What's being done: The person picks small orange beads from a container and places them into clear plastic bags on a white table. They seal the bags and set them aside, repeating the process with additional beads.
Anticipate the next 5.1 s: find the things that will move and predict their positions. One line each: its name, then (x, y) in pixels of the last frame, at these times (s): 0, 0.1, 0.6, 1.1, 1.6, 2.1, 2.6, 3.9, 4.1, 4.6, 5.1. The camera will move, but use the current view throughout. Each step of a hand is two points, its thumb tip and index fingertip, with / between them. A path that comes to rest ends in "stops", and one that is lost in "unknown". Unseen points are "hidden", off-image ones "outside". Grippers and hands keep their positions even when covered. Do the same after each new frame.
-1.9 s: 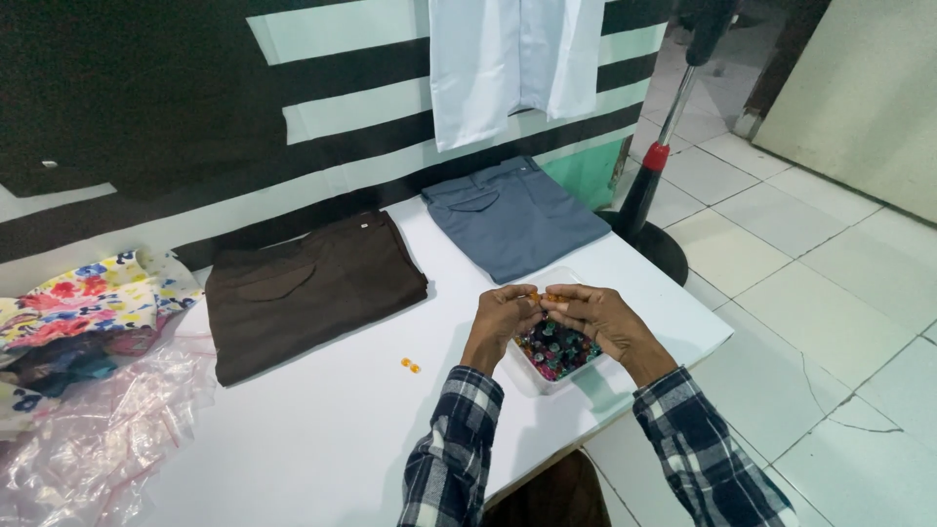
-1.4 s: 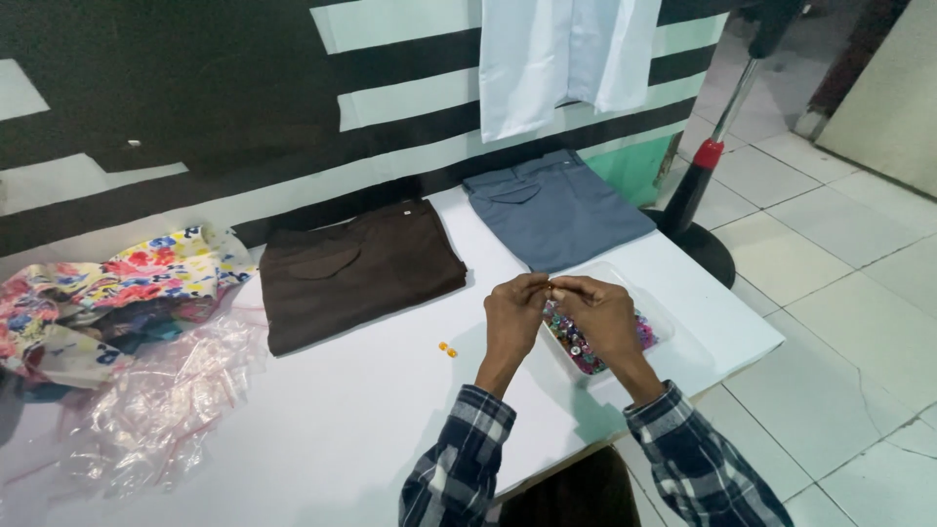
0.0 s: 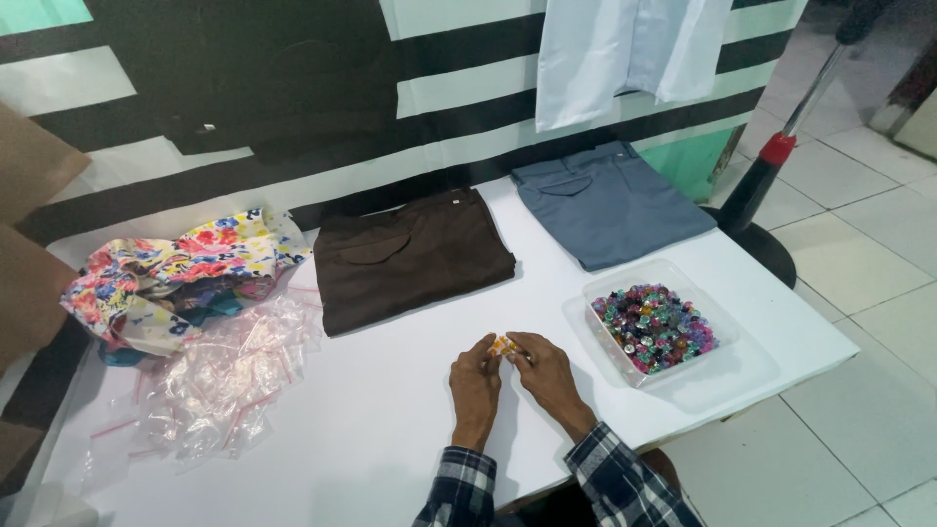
left hand: (494, 358)/(493, 338) (494, 359)/(491, 337) (492, 359)/(492, 339) (542, 338)/(536, 329) (642, 323)/(653, 317) (622, 334)/(623, 334) (618, 336)/(626, 322) (629, 331)/(630, 324) (628, 332)/(628, 327) (634, 314)/(642, 308) (637, 297)/(647, 287)
right hand: (512, 355)/(507, 333) (511, 356)/(511, 332) (513, 356)/(508, 333) (578, 338)/(575, 320) (703, 325)/(688, 321) (673, 331)/(674, 332) (664, 305)/(650, 300) (663, 320)/(664, 318) (672, 321)/(665, 322) (672, 341)/(678, 340) (666, 323)/(652, 307)

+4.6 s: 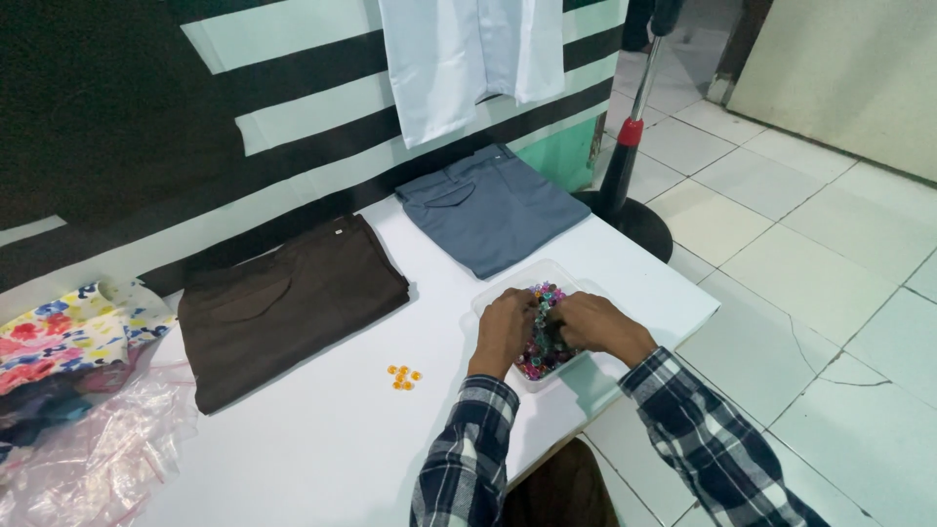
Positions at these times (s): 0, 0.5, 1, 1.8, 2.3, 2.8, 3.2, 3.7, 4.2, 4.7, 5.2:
left hand: (527, 312)/(534, 303) (525, 296)/(532, 284) (527, 292)/(527, 280) (526, 300)/(531, 293) (529, 323)/(533, 317) (512, 287)/(522, 282) (515, 281)/(523, 278) (515, 281)/(519, 276) (517, 285)/(516, 279) (515, 285)/(513, 276) (508, 282)/(506, 274)
right hand: (563, 332)/(570, 328) (549, 318)/(537, 304) (547, 290)/(543, 284) (549, 300)/(544, 298) (553, 304)/(544, 307) (534, 294)/(526, 289) (541, 270)/(529, 282) (540, 287)/(529, 281) (547, 281)/(536, 283) (552, 300)/(553, 299) (551, 297)/(537, 297)

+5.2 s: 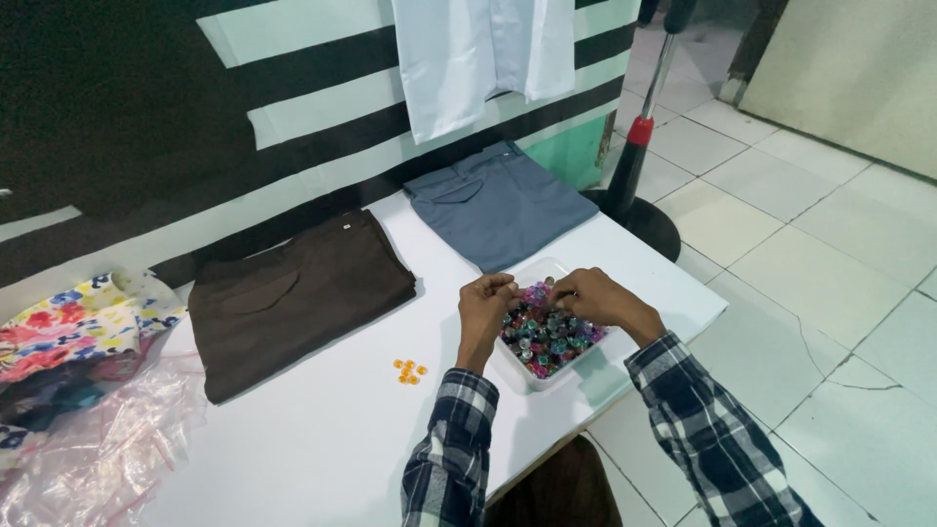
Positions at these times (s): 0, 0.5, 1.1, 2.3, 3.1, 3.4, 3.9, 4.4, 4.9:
right hand: (560, 302)/(545, 302) (558, 299)/(552, 299) (553, 307)/(549, 310) (546, 299)/(535, 286) (545, 311)/(533, 308) (555, 323)/(550, 327) (542, 292)/(533, 290) (549, 272)/(535, 283) (554, 275)/(536, 281)

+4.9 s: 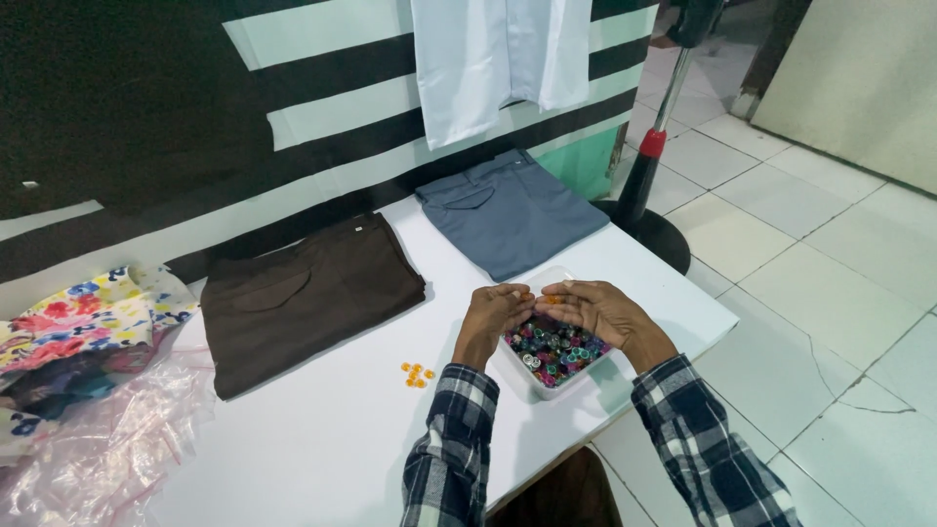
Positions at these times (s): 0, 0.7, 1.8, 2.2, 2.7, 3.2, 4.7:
bunch of small orange beads: (548, 299) (547, 297) (449, 334) (419, 372) (422, 375) (423, 382) (422, 393)
left hand: (522, 294)/(530, 288) (524, 302)/(535, 290) (442, 339)/(445, 322) (407, 382)/(409, 367) (410, 388)/(412, 374) (418, 390)/(415, 379) (407, 401)/(405, 370)
right hand: (560, 282)/(543, 288) (564, 300)/(544, 286) (450, 335)/(441, 319) (429, 369)/(420, 363) (438, 375)/(430, 364) (432, 386)/(426, 372) (429, 391)/(432, 351)

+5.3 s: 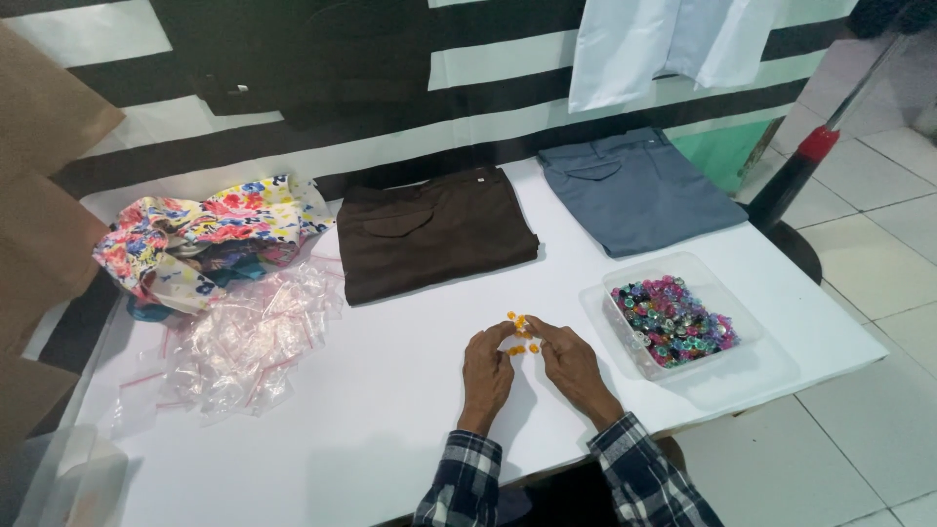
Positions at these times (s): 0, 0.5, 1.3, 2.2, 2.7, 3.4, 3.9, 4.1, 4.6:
bunch of small orange beads: (520, 322) (519, 321) (520, 322) (521, 332) (527, 340) stops
left hand: (498, 358)/(515, 328) (495, 356)/(515, 331) (496, 359)/(509, 323) (513, 338)/(515, 315) (511, 338)/(519, 328) (637, 313)/(652, 305) (628, 310)/(633, 309) (631, 311)/(639, 308) (636, 308)/(651, 310)
right hand: (549, 344)/(527, 319) (555, 340)/(534, 321) (550, 337)/(533, 299) (548, 331)/(532, 316) (537, 341)/(526, 328) (684, 300)/(672, 290) (656, 298)/(645, 297) (660, 295)/(656, 301) (679, 331)/(667, 320)

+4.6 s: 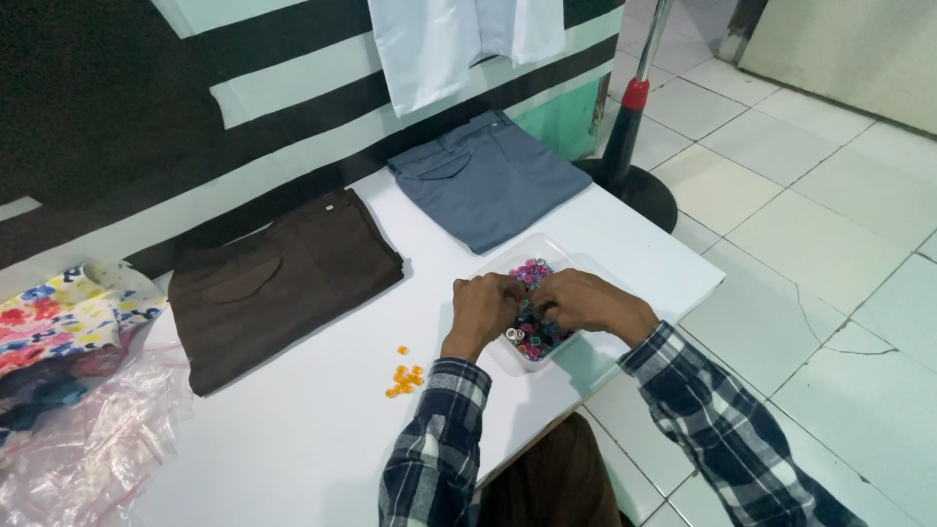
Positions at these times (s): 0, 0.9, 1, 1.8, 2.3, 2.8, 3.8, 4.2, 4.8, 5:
left hand: (508, 301)/(523, 299) (528, 334)/(537, 334) (520, 334)/(527, 332) (517, 319)/(515, 318) (525, 328)/(522, 328) (521, 314)/(518, 313) (514, 301)/(526, 295) (506, 314)/(520, 310) stops
right hand: (546, 316)/(536, 307) (553, 310)/(533, 302) (559, 320)/(544, 315) (551, 311)/(550, 308) (561, 315)/(556, 320) (560, 323)/(563, 326) (546, 308)/(532, 298) (532, 336)/(533, 337) (525, 347)/(533, 341) (525, 326)/(521, 324)

